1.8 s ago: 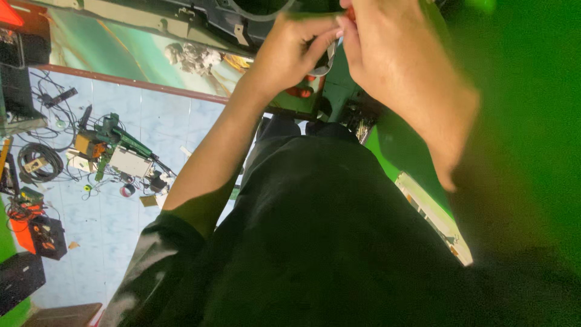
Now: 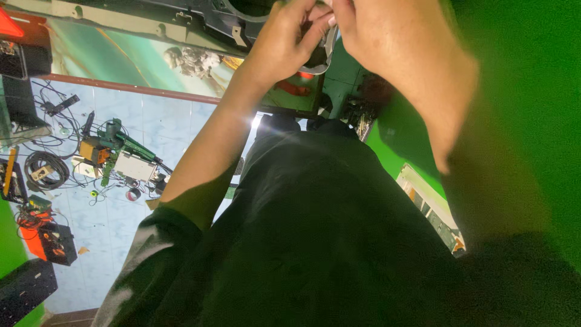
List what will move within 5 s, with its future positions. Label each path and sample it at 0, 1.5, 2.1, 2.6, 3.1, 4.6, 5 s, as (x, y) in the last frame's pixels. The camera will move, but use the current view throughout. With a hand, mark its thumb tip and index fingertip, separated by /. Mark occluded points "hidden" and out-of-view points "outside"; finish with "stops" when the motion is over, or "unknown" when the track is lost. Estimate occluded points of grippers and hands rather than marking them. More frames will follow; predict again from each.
left hand: (329, 23)/(336, 7) (335, 34)/(334, 36) (337, 31)/(342, 16) (343, 30)/(340, 28) (343, 30)/(351, 22) (332, 54)/(333, 43) (339, 38)/(339, 31)

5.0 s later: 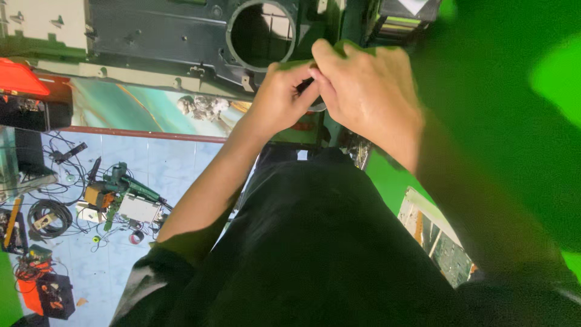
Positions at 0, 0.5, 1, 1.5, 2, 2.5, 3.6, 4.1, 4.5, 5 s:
orange-handled screwdriver: hidden hidden hidden hidden hidden hidden hidden (327, 50) (278, 61) (271, 102)
left hand: (324, 82)/(323, 76) (329, 83)/(335, 79) (329, 91)/(333, 84) (330, 90)/(330, 84) (334, 90)/(338, 87) (331, 89)/(336, 85) (332, 80)/(337, 75) (329, 59)/(337, 45) (284, 60)/(290, 48) (258, 97)/(271, 94)
right hand: (315, 74)/(326, 60) (340, 84)/(337, 62) (331, 90)/(325, 62) (337, 89)/(331, 75) (339, 92)/(345, 74) (340, 90)/(338, 54) (338, 82)/(340, 52) (329, 76)/(348, 49) (331, 88)/(336, 79) (350, 132)/(344, 128)

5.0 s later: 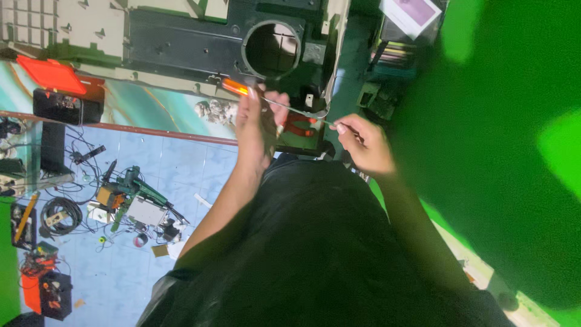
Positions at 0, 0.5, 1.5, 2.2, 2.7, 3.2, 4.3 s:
orange-handled screwdriver: (265, 99) (267, 116) (132, 108) (82, 146) (111, 127) (77, 92) (98, 89)
left hand: (253, 93)/(265, 92) (285, 114)/(300, 117) (143, 123)/(156, 142) (106, 154)/(118, 159) (124, 119)/(133, 147) (90, 91)/(93, 101) (95, 100)/(95, 91)
right hand: (338, 131)/(333, 127) (344, 134)/(342, 134) (188, 83)/(194, 91) (108, 78)/(105, 78) (122, 46)/(123, 47) (122, 55)/(120, 55) (133, 96)/(126, 92)

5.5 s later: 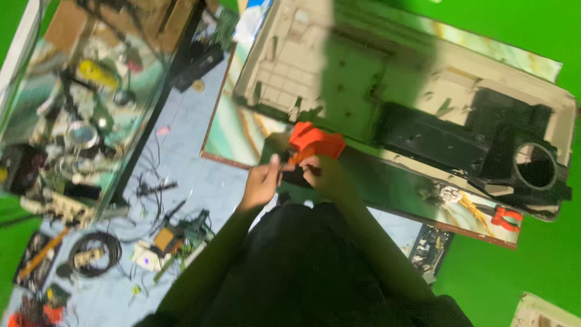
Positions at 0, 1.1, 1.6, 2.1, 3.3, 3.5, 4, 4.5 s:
orange-handled screwdriver: (292, 162) (320, 171) (338, 163) (384, 195) (544, 113) (579, 80) outside outside
left hand: (280, 161)/(287, 171) (314, 162)/(319, 162) (279, 133)/(281, 133) (305, 145)/(309, 132) (402, 78)/(402, 74) (416, 76)/(415, 70) (424, 73)/(421, 67) (431, 67)/(427, 61)
right hand: (305, 169)/(303, 164) (320, 182)/(323, 165) (337, 168)/(332, 172) (387, 201)/(385, 193) (542, 117)/(549, 112) (580, 89)/(570, 78) outside outside

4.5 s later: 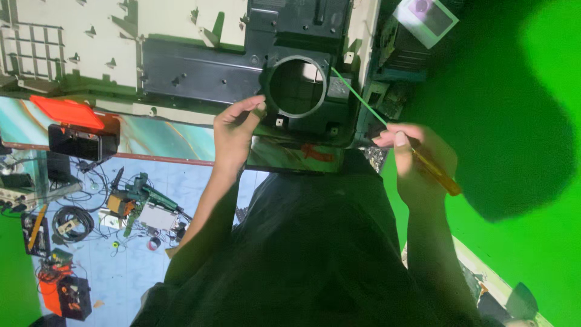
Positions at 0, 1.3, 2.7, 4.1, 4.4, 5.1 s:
orange-handled screwdriver: (402, 141) (471, 120) (461, 115) (433, 114) (427, 119) (426, 115)
left hand: (262, 110)/(262, 100) (359, 101)/(361, 88) (380, 114)/(368, 91) (377, 117)/(361, 88) (354, 128)/(354, 108) (372, 107)/(369, 84)
right hand: (394, 134)/(391, 128) (441, 116)/(442, 108) (432, 111)/(433, 103) (412, 109)/(413, 104) (405, 111)/(407, 106) (406, 108)/(407, 100)

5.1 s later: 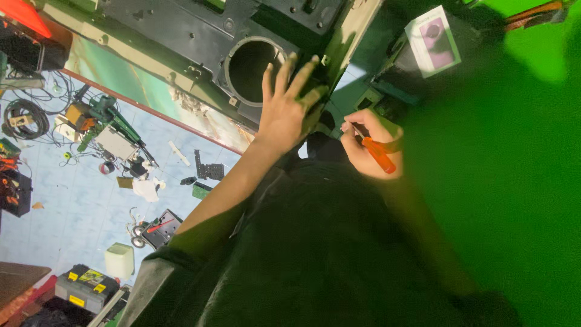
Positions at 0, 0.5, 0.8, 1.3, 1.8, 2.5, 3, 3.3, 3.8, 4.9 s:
orange-handled screwdriver: (361, 138) (280, 76) (316, 47) (321, 55) (319, 62) (325, 42) (326, 28) (329, 28) (330, 39) (313, 61)
left hand: (319, 112)/(323, 87) (293, 96)/(296, 90) (277, 96)/(275, 94) (277, 98)/(274, 92) (272, 101)/(269, 90) (281, 88)/(277, 78) (287, 81)/(283, 73) (288, 78)/(282, 72) (285, 85)/(280, 77) (293, 82)/(294, 81)
right hand: (346, 125)/(350, 118) (331, 107)/(335, 97) (320, 96)/(326, 80) (322, 88)/(321, 62) (322, 94)/(322, 78) (324, 77)/(331, 71) (333, 68)/(332, 62) (335, 72)/(332, 66) (334, 70)/(332, 61) (347, 75)/(350, 78)

